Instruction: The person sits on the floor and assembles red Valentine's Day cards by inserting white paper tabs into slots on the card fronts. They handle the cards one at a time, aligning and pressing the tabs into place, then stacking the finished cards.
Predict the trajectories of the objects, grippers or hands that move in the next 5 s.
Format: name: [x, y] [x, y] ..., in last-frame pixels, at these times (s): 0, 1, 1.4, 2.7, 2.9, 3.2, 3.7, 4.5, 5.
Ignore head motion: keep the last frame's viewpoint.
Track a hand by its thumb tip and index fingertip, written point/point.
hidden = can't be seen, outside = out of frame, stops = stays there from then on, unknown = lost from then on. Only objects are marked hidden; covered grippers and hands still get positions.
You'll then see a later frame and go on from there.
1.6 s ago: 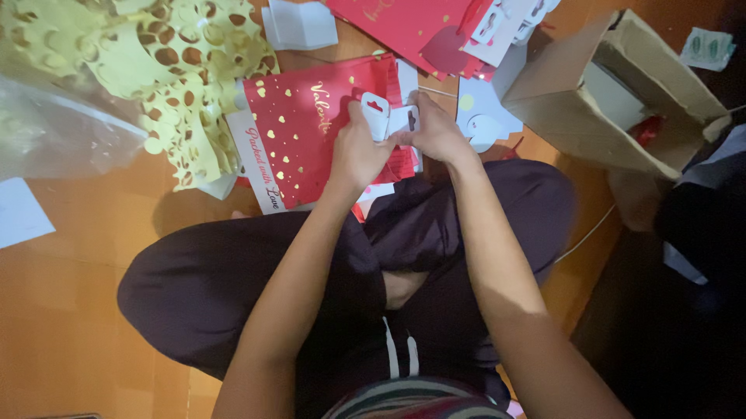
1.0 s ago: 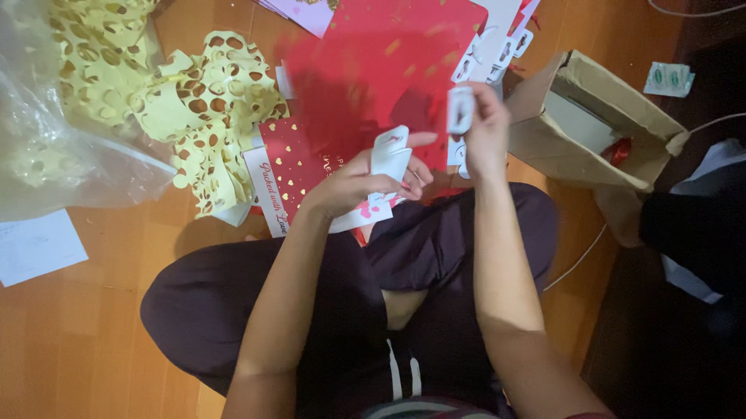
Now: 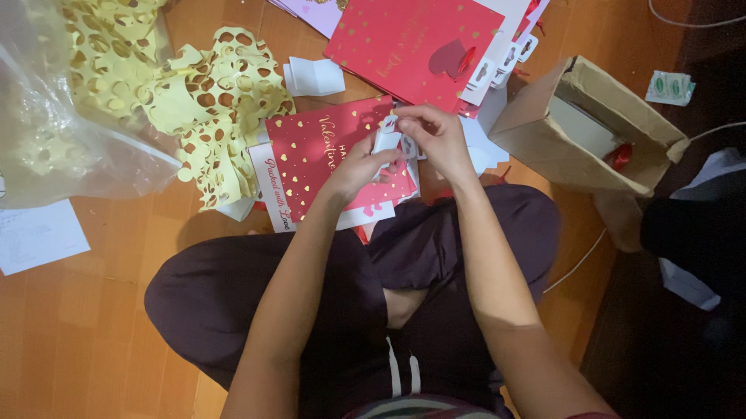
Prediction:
bunch of white paper hang tabs: [386, 142] [392, 156] [394, 158] [383, 130] [383, 130] [371, 129] [379, 137] [380, 133] [389, 134]
left hand: [397, 153]/[399, 146] [395, 135]/[403, 135] [384, 126]/[373, 115] [378, 125]/[374, 110] [378, 125]/[372, 109] [361, 118]/[370, 113] [378, 116]/[389, 127] [364, 109]/[390, 131] [411, 153]/[384, 112]
right hand: [403, 125]/[397, 114] [402, 125]/[407, 127] [413, 121]/[412, 125] [399, 126]/[392, 116] [404, 122]/[394, 116] [404, 121]/[387, 114] [392, 134]/[385, 122] [402, 124]/[395, 109] [405, 126]/[403, 130]

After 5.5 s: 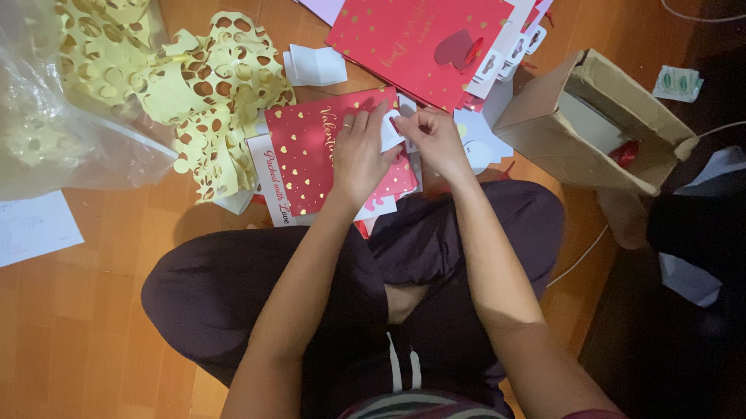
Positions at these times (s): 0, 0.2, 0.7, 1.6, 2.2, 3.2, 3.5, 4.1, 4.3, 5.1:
red Valentine's gift bag with gold hearts: [337, 150] [337, 150] [337, 150] [337, 150] [337, 150] [337, 141] [333, 137] stops
bunch of white paper hang tabs: [390, 129] [393, 128] [388, 123] [374, 140] stops
white paper hang tab: hidden hidden [423, 117] [407, 111] [414, 108] [407, 135] [401, 139] stops
left hand: [397, 154]/[383, 103] [392, 149]/[385, 96] [392, 143]/[377, 95] [396, 160]/[363, 128] [409, 158]/[364, 120] stops
right hand: [398, 120]/[408, 138] [404, 118]/[404, 136] [437, 107]/[432, 114] [423, 109]/[416, 112] [432, 99]/[419, 103] [417, 133]/[421, 131] [412, 138]/[416, 137] stops

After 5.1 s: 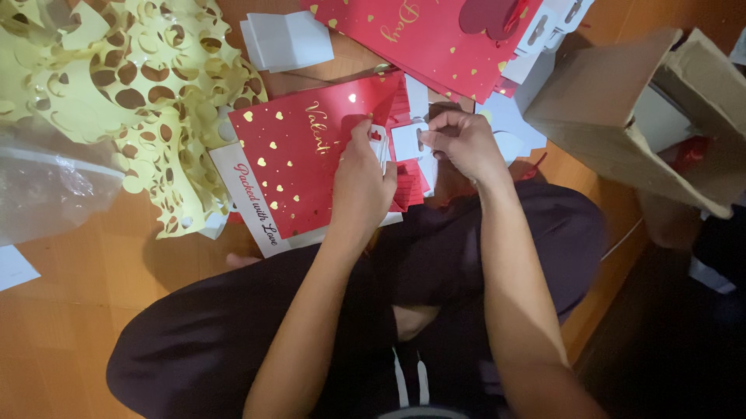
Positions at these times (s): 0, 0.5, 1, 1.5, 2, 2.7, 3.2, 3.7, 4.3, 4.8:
red Valentine's gift bag with gold hearts: [318, 155] [320, 154] [320, 153] [319, 154] [327, 157] [341, 138] outside outside stops
bunch of white paper hang tabs: [378, 144] [382, 143] [382, 142] [381, 143] [387, 149] [411, 170] [393, 167] [403, 160] [420, 163] [423, 155]
white paper hang tab: [409, 141] [409, 142] [409, 140] [409, 140] [408, 139] [422, 110] [543, 26] [520, 22] stops
left hand: [392, 165]/[367, 120] [393, 161]/[369, 117] [395, 162]/[371, 118] [394, 162]/[370, 118] [409, 168]/[372, 122] [428, 192]/[412, 130] [427, 177]/[414, 127] [426, 159]/[430, 148] [418, 150]/[433, 161] [423, 184]/[419, 168]
right hand: [423, 135]/[427, 135] [423, 135]/[429, 134] [424, 132]/[429, 134] [423, 133]/[429, 134] [426, 139]/[434, 138] [441, 137]/[453, 123] [595, 86]/[620, 50] [455, 154]/[448, 142] [452, 136]/[448, 129] [441, 130]/[439, 139]

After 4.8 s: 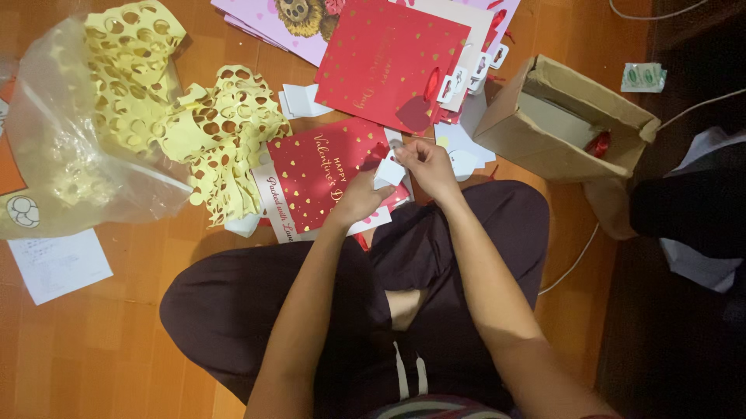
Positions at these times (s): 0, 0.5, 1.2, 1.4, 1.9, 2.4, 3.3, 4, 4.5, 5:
bunch of white paper hang tabs: [389, 171] [357, 160] [361, 164] [365, 166] [372, 171] [364, 166] stops
white paper hang tab: hidden [415, 145] [386, 157] [399, 146] [387, 153] [392, 147] [389, 143] [394, 147] [391, 153] [389, 159]
left hand: [391, 190]/[390, 183] [360, 174]/[354, 158] [379, 168]/[359, 166] [377, 174]/[355, 168] [385, 184]/[358, 171] [376, 177]/[355, 165] [370, 175]/[353, 168] [376, 178]/[359, 172] stops
right hand: [398, 152]/[400, 160] [428, 131]/[422, 139] [394, 146]/[386, 151] [411, 136]/[402, 139] [400, 140]/[396, 150] [406, 135]/[401, 140] [401, 138]/[394, 141] [405, 146]/[406, 151] [400, 151]/[404, 152] [399, 155]/[401, 158]

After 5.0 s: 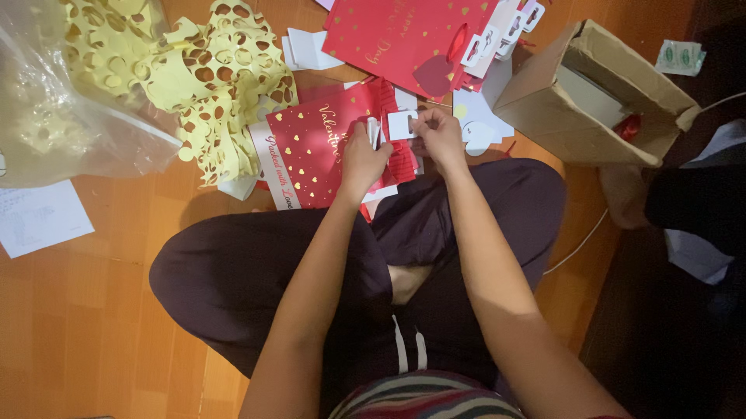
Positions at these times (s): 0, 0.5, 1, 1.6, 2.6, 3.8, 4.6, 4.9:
right hand: [413, 120]/[415, 124] [412, 121]/[414, 125] [411, 122]/[411, 124] [411, 122]/[411, 126] [410, 125]/[414, 128] [400, 149]/[401, 146] [411, 158]/[395, 145] [412, 146]/[399, 133]

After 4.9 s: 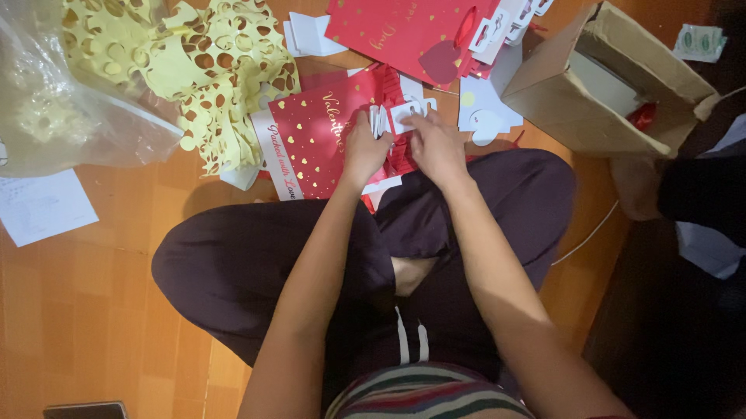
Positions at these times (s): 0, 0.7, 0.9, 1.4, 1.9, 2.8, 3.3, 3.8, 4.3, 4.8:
red Valentine's gift bag with gold hearts: [338, 133] [343, 135] [343, 133] [341, 134] [338, 120] [415, 16] [417, 14] [426, 8] [432, 16] [432, 16]
bunch of white paper hang tabs: [379, 120] [387, 127] [390, 128] [385, 118] [341, 95] [406, 117] [400, 117] [387, 110] [353, 104] [363, 109]
white paper hang tab: [406, 116] [413, 116] [413, 117] [412, 112] [419, 103] [504, 25] [502, 24] [511, 24] [512, 30] [512, 30]
left hand: [387, 133]/[372, 125] [414, 142]/[372, 117] [401, 141]/[381, 119] [389, 135]/[376, 106] [360, 90]/[347, 80] [411, 128]/[402, 102] [405, 125]/[395, 105] [403, 104]/[385, 99] [356, 93]/[363, 97] [375, 98]/[369, 106]
right hand: [416, 137]/[403, 122] [425, 102]/[421, 101] [426, 100]/[413, 109] [403, 112]/[405, 110] [406, 104]/[407, 97] [482, 30]/[531, 3] [406, 73]/[432, 30] [428, 60]/[451, 24] [416, 116]/[414, 112] [412, 131]/[414, 134]

